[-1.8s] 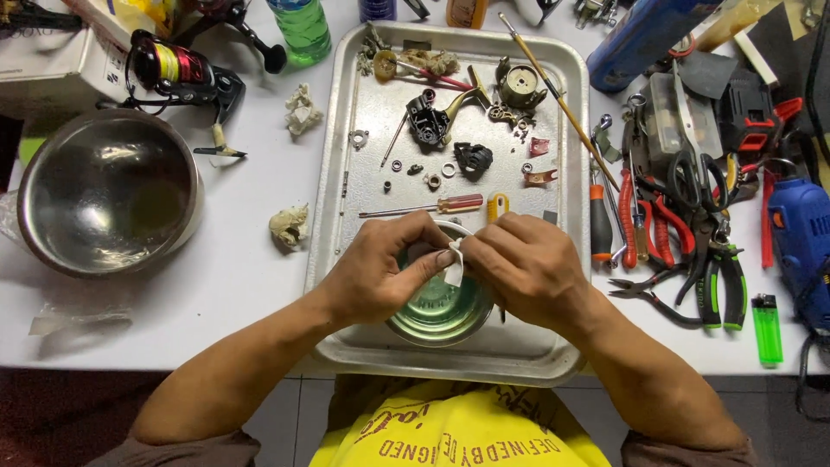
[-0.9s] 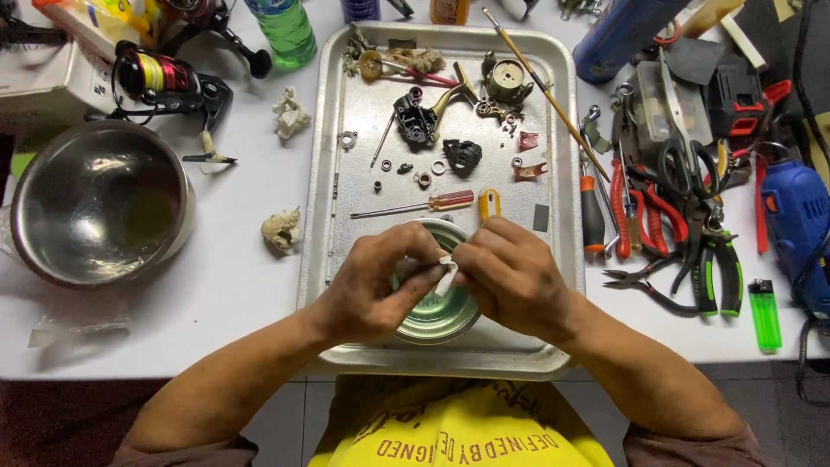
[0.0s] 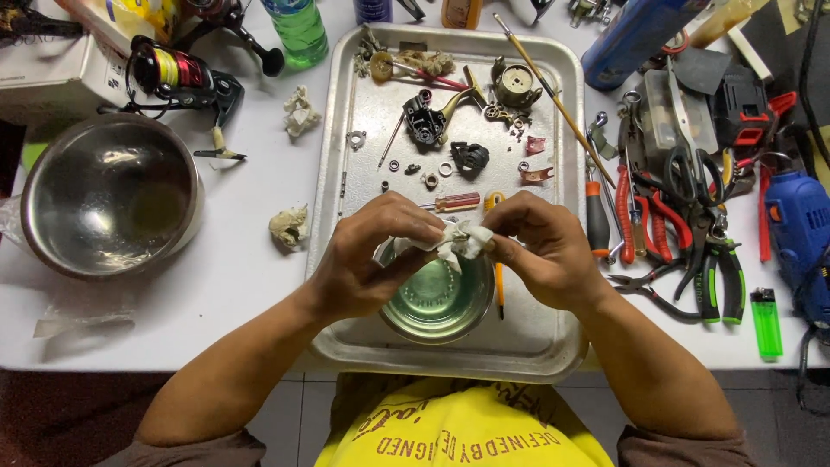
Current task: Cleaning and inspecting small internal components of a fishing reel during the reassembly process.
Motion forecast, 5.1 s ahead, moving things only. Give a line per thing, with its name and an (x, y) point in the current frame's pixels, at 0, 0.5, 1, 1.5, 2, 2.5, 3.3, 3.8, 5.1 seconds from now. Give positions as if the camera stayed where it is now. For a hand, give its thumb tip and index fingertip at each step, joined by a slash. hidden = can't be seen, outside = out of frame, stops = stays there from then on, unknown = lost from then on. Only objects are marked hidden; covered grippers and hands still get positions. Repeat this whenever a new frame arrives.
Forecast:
white tissue: (456, 241) (464, 237) (454, 241) (440, 221) (439, 216) (434, 227) (421, 245) (425, 251) (446, 253)
small brass pinion shaft: hidden hidden (469, 234) (471, 216) (488, 208) (468, 225) (455, 245) (453, 255) (457, 240)
left hand: (439, 252)/(443, 237) (436, 247)/(443, 230) (443, 249)/(448, 228) (419, 209)/(429, 201) (410, 207)/(415, 204) (446, 246)/(448, 208) (442, 246)/(446, 232) (442, 253)/(443, 244) (443, 242)/(454, 236)
right hand: (489, 239)/(483, 229) (509, 219)/(502, 193) (475, 233)/(468, 229) (488, 215)/(481, 207) (510, 206)/(498, 198) (478, 224)/(472, 215) (459, 245)/(465, 244) (452, 257)/(464, 254) (458, 268)/(467, 228)

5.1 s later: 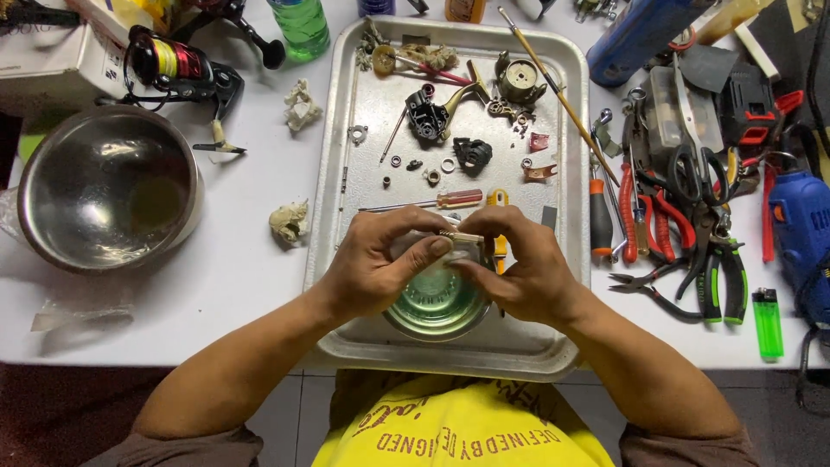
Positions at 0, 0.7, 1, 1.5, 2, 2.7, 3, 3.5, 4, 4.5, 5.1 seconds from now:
white tissue: (447, 249) (460, 261) (468, 241) (499, 215) (487, 241) (523, 215) (473, 244) (478, 236) (472, 244) (474, 249) (469, 250)
small brass pinion shaft: (459, 236) (447, 238) (441, 239) (432, 240) (443, 241) (458, 241) hidden hidden hidden hidden hidden
left hand: (445, 238)/(456, 232) (449, 244)/(459, 244) (444, 237)/(455, 231) (444, 249)/(448, 237) (454, 249)/(461, 241) (455, 256)/(460, 231) (448, 261)/(439, 236) (451, 251)/(453, 246) (446, 258)/(443, 262) (450, 254)/(451, 259) (447, 248)/(445, 268)
right hand: (459, 265)/(469, 224) (481, 238)/(464, 243) (467, 246)/(471, 236) (505, 219)/(490, 191) (482, 251)/(480, 225) (520, 211)/(508, 185) (469, 257)/(453, 235) (482, 239)/(468, 234) (480, 259)/(463, 232) (476, 251)/(464, 239) (473, 253)/(459, 232)

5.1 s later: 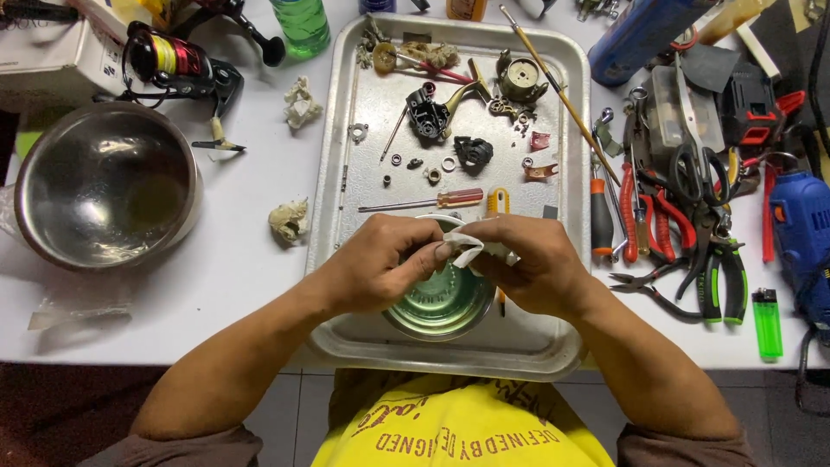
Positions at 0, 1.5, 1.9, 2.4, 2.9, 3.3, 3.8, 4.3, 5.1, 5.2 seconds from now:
white tissue: (469, 249) (475, 248) (475, 250) (472, 250) (524, 206) (502, 220) (508, 211) (495, 237) (523, 222) (520, 229)
small brass pinion shaft: hidden hidden hidden hidden (448, 220) (454, 232) (438, 224) (447, 227) (454, 240) (455, 243)
left hand: (448, 247)/(446, 267) (446, 240)/(437, 262) (448, 239)/(441, 254) (446, 238)/(443, 249) (439, 227)/(441, 220) (446, 239)/(454, 225) (441, 233)/(446, 222) (452, 242)/(458, 211) (446, 247)/(458, 229) (450, 248)/(461, 233)
right hand: (474, 252)/(460, 231) (468, 246)/(455, 234) (470, 248)/(462, 226) (469, 248)/(463, 212) (522, 207)/(493, 185) (469, 235)/(464, 221) (496, 220)/(466, 205) (478, 243)/(479, 220) (505, 220)/(509, 203) (496, 224)/(496, 212)

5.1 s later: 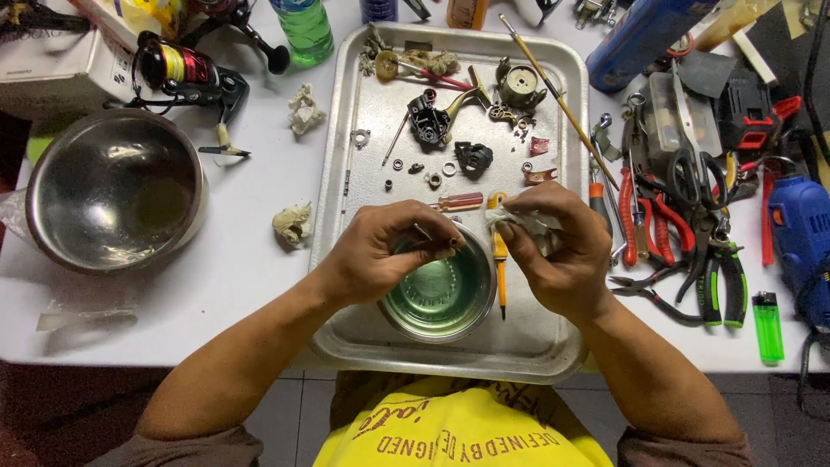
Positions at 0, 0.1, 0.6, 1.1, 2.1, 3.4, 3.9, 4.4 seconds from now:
white tissue: (521, 224) (519, 231) (526, 225) (532, 219) (532, 217) (533, 203) (528, 209) (579, 212)
small brass pinion shaft: (454, 243) (455, 245) (452, 251) (448, 245) (346, 181) hidden hidden hidden
left hand: (446, 249)/(458, 231) (450, 250)/(461, 235) (448, 256)/(456, 241) (447, 249)/(456, 240) (340, 181)/(349, 152) (377, 187)/(378, 166) (389, 186)/(387, 179) (401, 200)/(407, 184)
right hand: (504, 222)/(507, 206) (495, 227)/(495, 214) (474, 240)/(460, 240) (510, 197)/(503, 191) (500, 199)/(494, 191) (520, 200)/(526, 189) (496, 190)/(504, 181) (438, 186)/(443, 170)

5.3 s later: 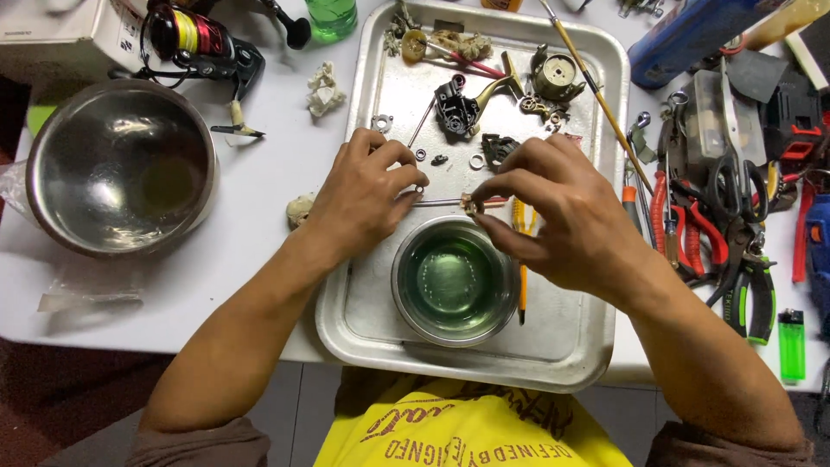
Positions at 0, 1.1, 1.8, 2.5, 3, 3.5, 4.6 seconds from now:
small brass cylindrical bearing: (468, 204) (466, 182) (453, 146) (463, 154) (466, 181) (482, 231) (484, 235)
left hand: (421, 197)/(423, 177) (448, 193)/(453, 151) (452, 165)/(447, 133) (454, 164)/(458, 146) (453, 205)/(459, 181) (470, 256)/(475, 229) (482, 254)/(476, 232)
right hand: (474, 227)/(482, 194) (464, 189)/(466, 164) (459, 174)/(477, 144) (465, 169)/(465, 169) (474, 197)/(473, 180) (490, 248)/(494, 228) (487, 247)/(487, 239)

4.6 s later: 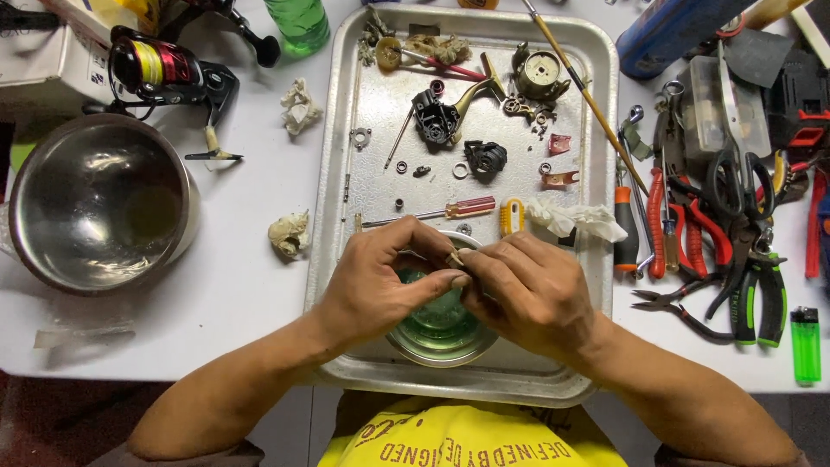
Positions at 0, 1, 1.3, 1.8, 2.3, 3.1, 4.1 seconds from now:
small brass cylindrical bearing: (455, 259) (454, 274) (450, 277) (448, 283) stops
thin brass ring: hidden (471, 264) (477, 268) (475, 269) (486, 217) (426, 191) (426, 191)
left hand: (457, 277)/(452, 253) (449, 290)/(451, 263) (444, 293)/(448, 266) (444, 300)/(450, 270) (443, 295)/(448, 266) (442, 290)/(446, 279) (443, 294)/(470, 247)
right hand: (461, 271)/(461, 262) (483, 274)/(473, 271) (491, 275)/(482, 280) (492, 273)/(483, 277) (497, 223)/(490, 221) (446, 197)/(457, 188) (461, 284)/(449, 286)

